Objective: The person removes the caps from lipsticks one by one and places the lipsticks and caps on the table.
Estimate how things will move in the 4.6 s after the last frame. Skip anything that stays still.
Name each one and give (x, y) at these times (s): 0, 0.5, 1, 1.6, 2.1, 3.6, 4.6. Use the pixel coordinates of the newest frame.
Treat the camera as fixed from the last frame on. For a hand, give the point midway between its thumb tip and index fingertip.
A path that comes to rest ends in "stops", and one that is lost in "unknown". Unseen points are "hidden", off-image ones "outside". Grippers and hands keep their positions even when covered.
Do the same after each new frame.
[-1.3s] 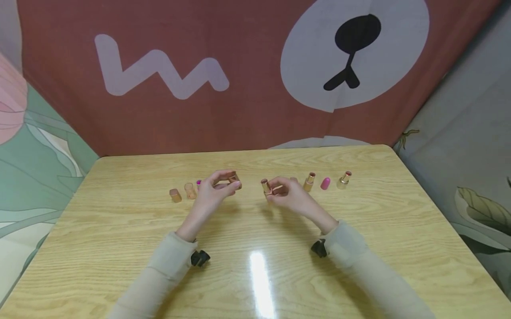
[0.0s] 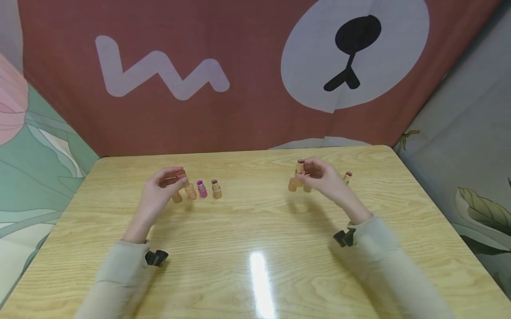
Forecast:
rose-gold lipstick cap: (181, 176) (166, 180) (159, 184) (158, 189) (158, 191) (163, 197) (164, 199)
gold lipstick tube: (299, 173) (316, 169) (333, 163) (353, 160) (362, 164) (362, 173) (361, 177)
left hand: (187, 173) (171, 177) (163, 181) (162, 185) (163, 187) (168, 194) (170, 197)
right hand: (301, 170) (318, 163) (335, 158) (354, 155) (364, 158) (363, 169) (364, 171)

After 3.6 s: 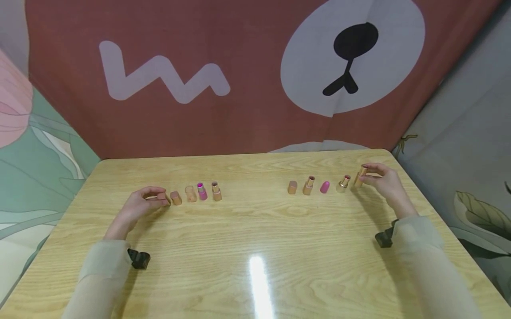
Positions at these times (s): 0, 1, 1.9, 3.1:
right hand: (362, 172) (363, 174) (361, 178) (370, 181)

